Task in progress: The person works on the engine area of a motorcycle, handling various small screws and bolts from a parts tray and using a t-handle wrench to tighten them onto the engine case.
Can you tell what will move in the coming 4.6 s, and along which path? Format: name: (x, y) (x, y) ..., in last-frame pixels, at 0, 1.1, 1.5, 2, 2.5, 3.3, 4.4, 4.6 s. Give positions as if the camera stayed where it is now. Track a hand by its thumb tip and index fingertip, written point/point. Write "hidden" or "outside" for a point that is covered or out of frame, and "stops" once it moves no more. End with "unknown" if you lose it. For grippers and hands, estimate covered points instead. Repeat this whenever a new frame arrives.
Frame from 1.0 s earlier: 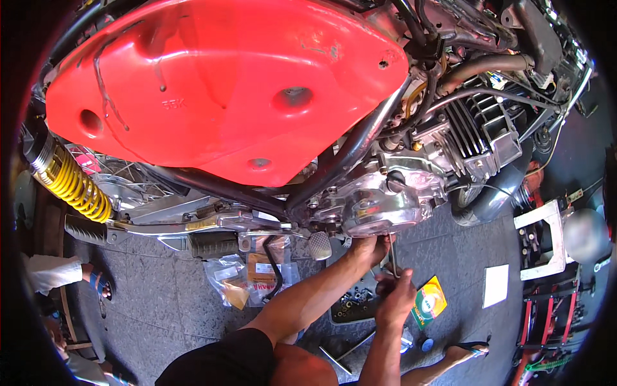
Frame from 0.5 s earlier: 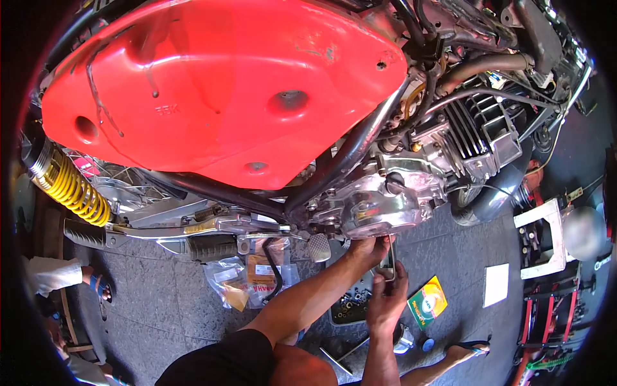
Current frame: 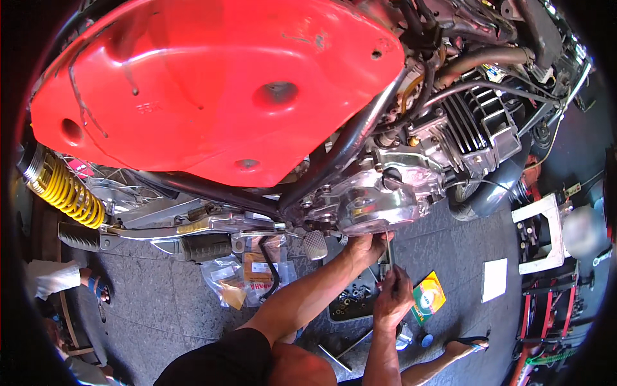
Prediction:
right hand: (392, 273)/(398, 266) (397, 269)/(390, 261) (394, 271)/(397, 263) (403, 266)/(385, 265) (393, 268)/(390, 260) (397, 267)/(389, 259) (397, 265)/(383, 258) (395, 266)/(390, 259)

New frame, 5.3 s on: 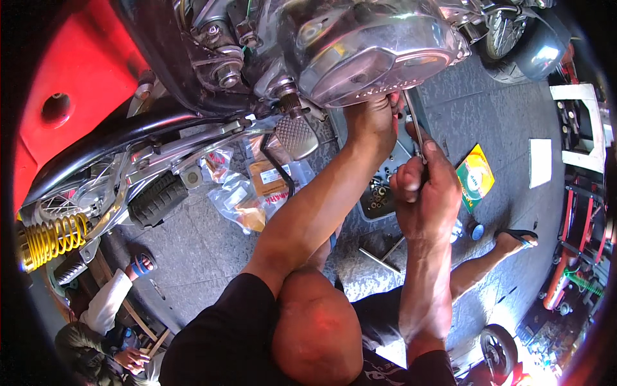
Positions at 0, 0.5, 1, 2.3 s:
left hand: (388, 66)/(390, 70) (385, 64)/(387, 68) (387, 71)/(384, 71) (381, 75)/(379, 79)
right hand: (438, 143)/(408, 132) (452, 138)/(424, 144) (421, 148)/(431, 148) (420, 148)/(418, 132)

